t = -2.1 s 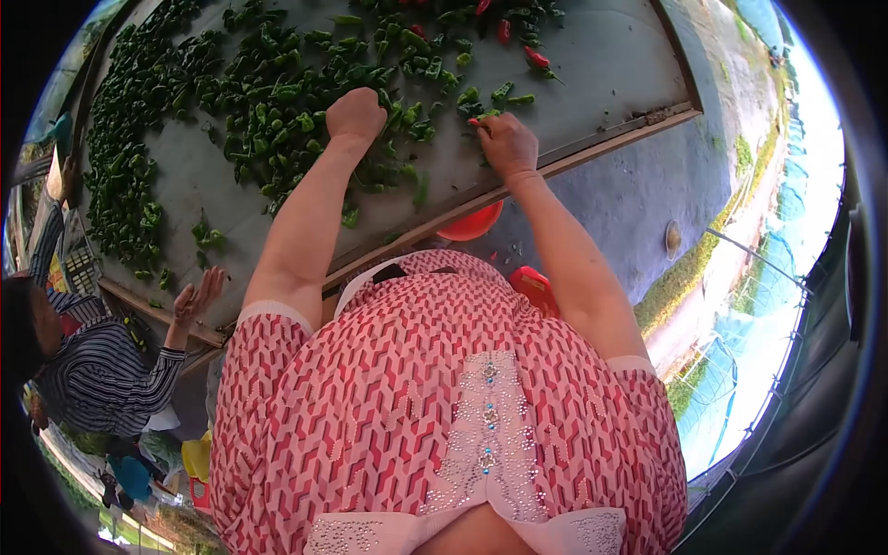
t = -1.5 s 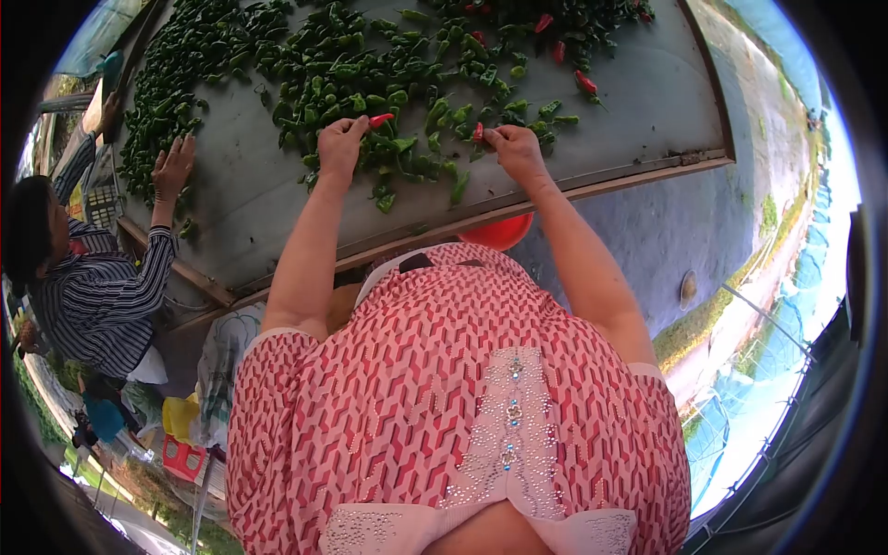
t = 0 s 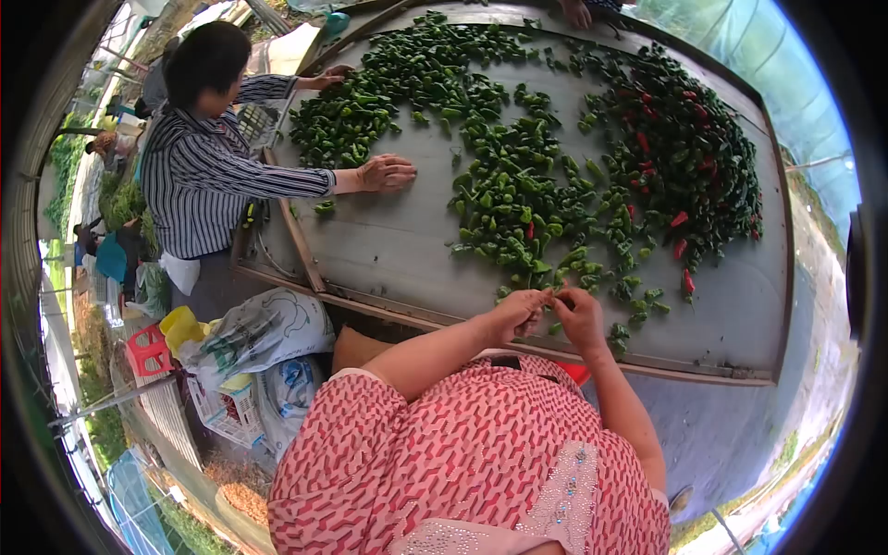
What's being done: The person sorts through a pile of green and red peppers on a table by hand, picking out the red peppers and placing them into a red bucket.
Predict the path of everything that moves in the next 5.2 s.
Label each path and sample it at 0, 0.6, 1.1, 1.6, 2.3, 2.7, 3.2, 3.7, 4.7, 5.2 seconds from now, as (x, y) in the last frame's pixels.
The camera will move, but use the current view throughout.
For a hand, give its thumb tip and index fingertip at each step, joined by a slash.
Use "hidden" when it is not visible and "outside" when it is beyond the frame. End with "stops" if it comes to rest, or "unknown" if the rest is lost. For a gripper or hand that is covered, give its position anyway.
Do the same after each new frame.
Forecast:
handful of red peppers: hidden hidden hidden hidden hidden hidden hidden hidden (582, 228) (568, 177)
left hand: (548, 289)/(548, 307) (573, 346)/(574, 347) (564, 394)/(564, 395) (464, 359)/(462, 356) (379, 326)/(376, 321) (504, 277)/(504, 272) (587, 274)/(586, 269) (536, 234)/(528, 233) (581, 230)/(574, 217) (573, 183)/(571, 181)
right hand: (555, 302)/(559, 297) (576, 352)/(585, 322) (565, 396)/(567, 386) (611, 297)/(614, 289) (644, 342)/(641, 347) (632, 368)/(631, 364) (627, 377)/(629, 370) (623, 374)/(626, 368) (616, 382)/(614, 381) (619, 374)/(615, 380)

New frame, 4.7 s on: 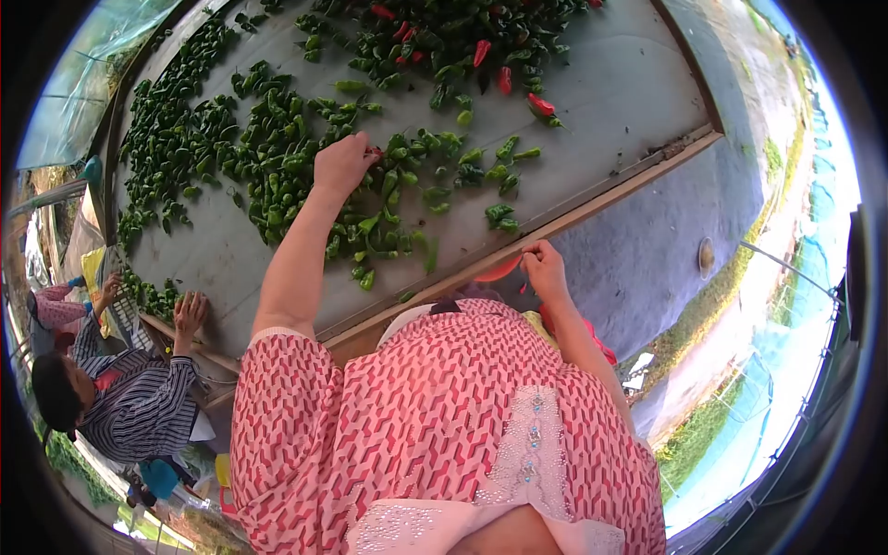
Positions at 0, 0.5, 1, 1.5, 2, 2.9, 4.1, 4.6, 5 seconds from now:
handful of red peppers: (375, 153) (318, 128) (364, 78) (433, 157) (374, 154) (377, 275) hidden (362, 171) (334, 131)
left hand: (375, 156)/(359, 150) (328, 129)/(326, 127) (375, 89)/(367, 88) (424, 162)/(428, 152) (395, 153)/(389, 157) (392, 279)/(383, 281) (355, 174)/(349, 173) (354, 180)/(356, 174) (351, 142)/(347, 138)
right hand: (527, 254)/(525, 254) (524, 246)/(527, 251) (522, 244)/(529, 246) (522, 244)/(529, 245) (515, 239)/(523, 239) (422, 262)/(426, 240) (556, 294)/(554, 290) (542, 315)/(540, 313) (542, 323)/(541, 320)

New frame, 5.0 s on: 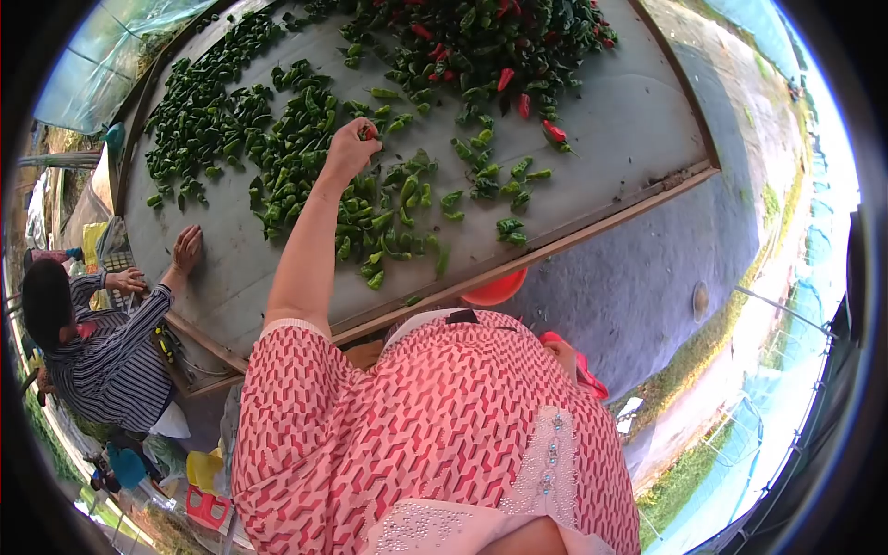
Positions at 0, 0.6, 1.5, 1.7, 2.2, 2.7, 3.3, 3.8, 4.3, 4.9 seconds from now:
handful of red peppers: (368, 133) (390, 130) hidden hidden (339, 179) (359, 273) (363, 254) (391, 239) hidden hidden
left hand: (384, 145)/(379, 142) (406, 141)/(399, 142) (370, 166)/(372, 157) (372, 163)/(375, 155) (354, 180)/(352, 181) (376, 284)/(372, 275) (388, 252)/(387, 241) (410, 231)/(409, 239) (356, 265)/(355, 278) (488, 281)/(485, 288)
right hand: (547, 348)/(546, 345) (536, 354)/(537, 350) (545, 298)/(543, 294) (552, 321)/(552, 317) (551, 307)/(549, 302) (423, 273)/(401, 231) (423, 253)/(417, 232) (429, 255)/(426, 261) (455, 197)/(443, 192) (488, 294)/(482, 278)

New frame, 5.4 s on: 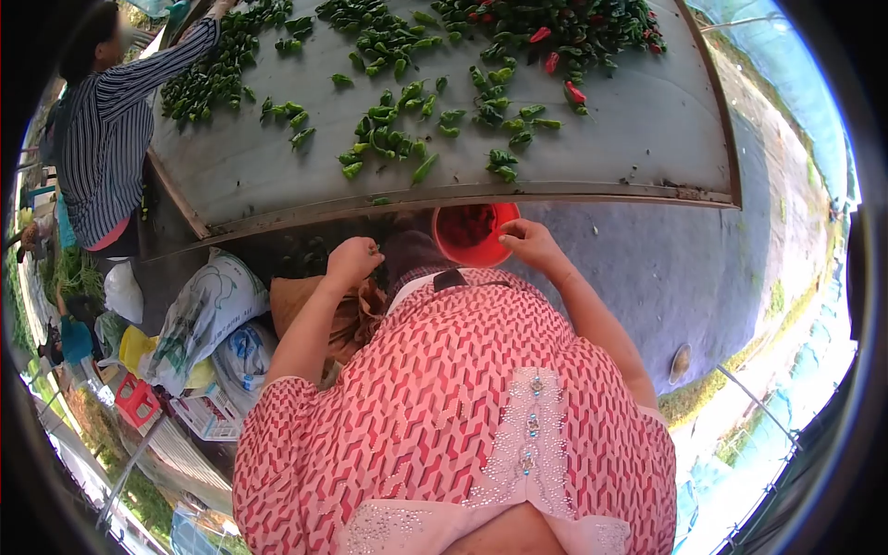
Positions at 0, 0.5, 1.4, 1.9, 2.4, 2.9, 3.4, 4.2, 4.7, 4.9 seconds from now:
red pepper: hidden hidden hidden hidden hidden hidden hidden hidden (387, 58) (335, 88)
red pepper: hidden hidden hidden hidden hidden hidden hidden hidden (428, 92) (378, 91)
left hand: (385, 261)/(376, 255) (389, 196)/(420, 200) (443, 199)/(440, 180) (322, 98)/(320, 79) (505, 149)/(525, 132) (304, 57)/(294, 40) outside (523, 18)/outside (421, 95)/(425, 56) (369, 116)/(374, 82)
right hand: (503, 238)/(504, 231) (518, 246)/(515, 243) (538, 234)/(540, 228) (546, 206)/(562, 206) (540, 203)/(566, 210) (540, 214)/(561, 222) (543, 217)/(566, 227) (544, 210)/(568, 222) stops

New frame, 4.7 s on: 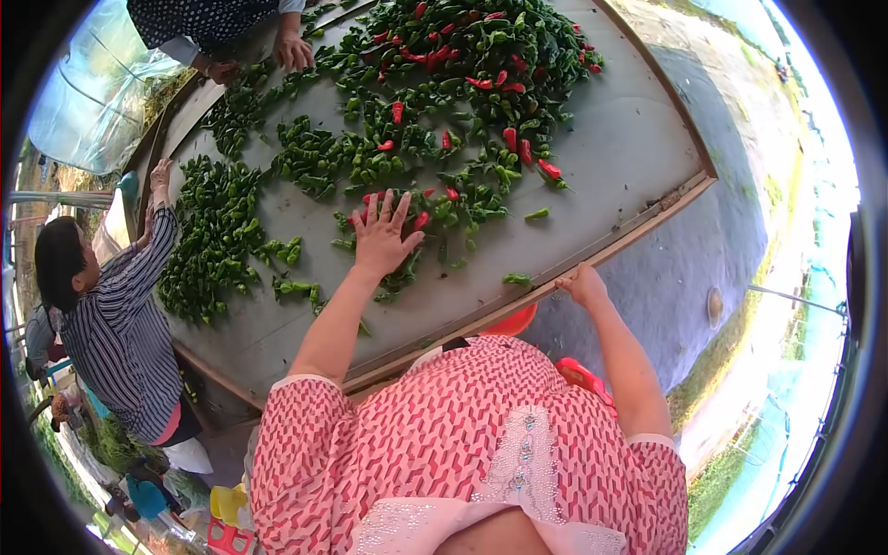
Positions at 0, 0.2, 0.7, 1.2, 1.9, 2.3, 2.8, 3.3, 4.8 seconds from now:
red pepper: (369, 200) (334, 244) (334, 252) stops
red pepper: (420, 221) (375, 236) stops
left hand: (421, 235)/(408, 195) (383, 269)/(373, 237) (416, 306)/(420, 278) (391, 346)/(384, 329) (393, 379)/(384, 363) (393, 375)/(385, 358) (379, 383)/(370, 371) (379, 364)/(375, 353) (374, 333)/(374, 326)
right hand: (556, 283)/(577, 279) (555, 283)/(576, 276) (558, 279)/(577, 286) (556, 292)/(581, 294) (555, 301)/(579, 296) (557, 295)/(579, 291) (557, 285)/(580, 290) (553, 297)/(577, 289) (557, 285)/(578, 291)

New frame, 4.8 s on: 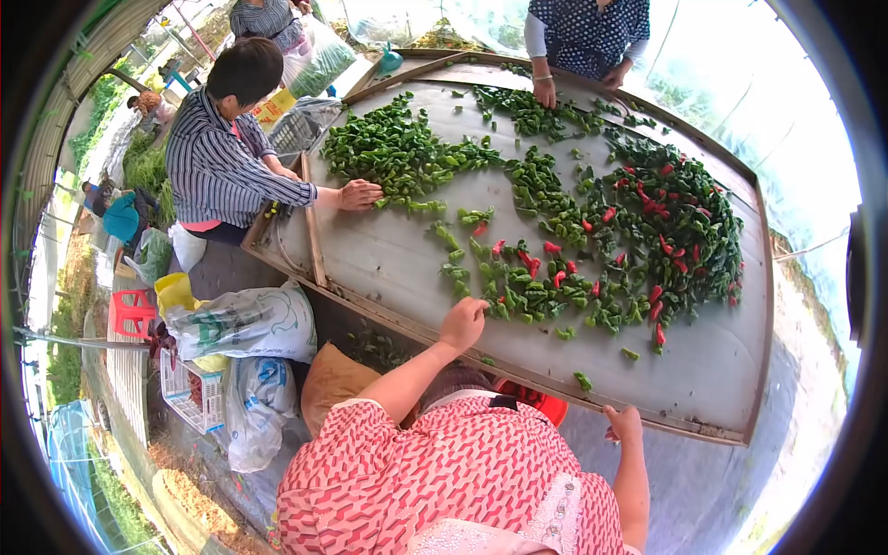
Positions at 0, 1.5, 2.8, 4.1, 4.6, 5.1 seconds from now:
red pepper: (498, 247) hidden (448, 224) hidden hidden hidden
left hand: (481, 312)/(485, 308) (500, 250)/(498, 245) (448, 209)/(450, 212) (543, 262)/(526, 244) (539, 272)/(537, 258) (558, 248)/(548, 242)

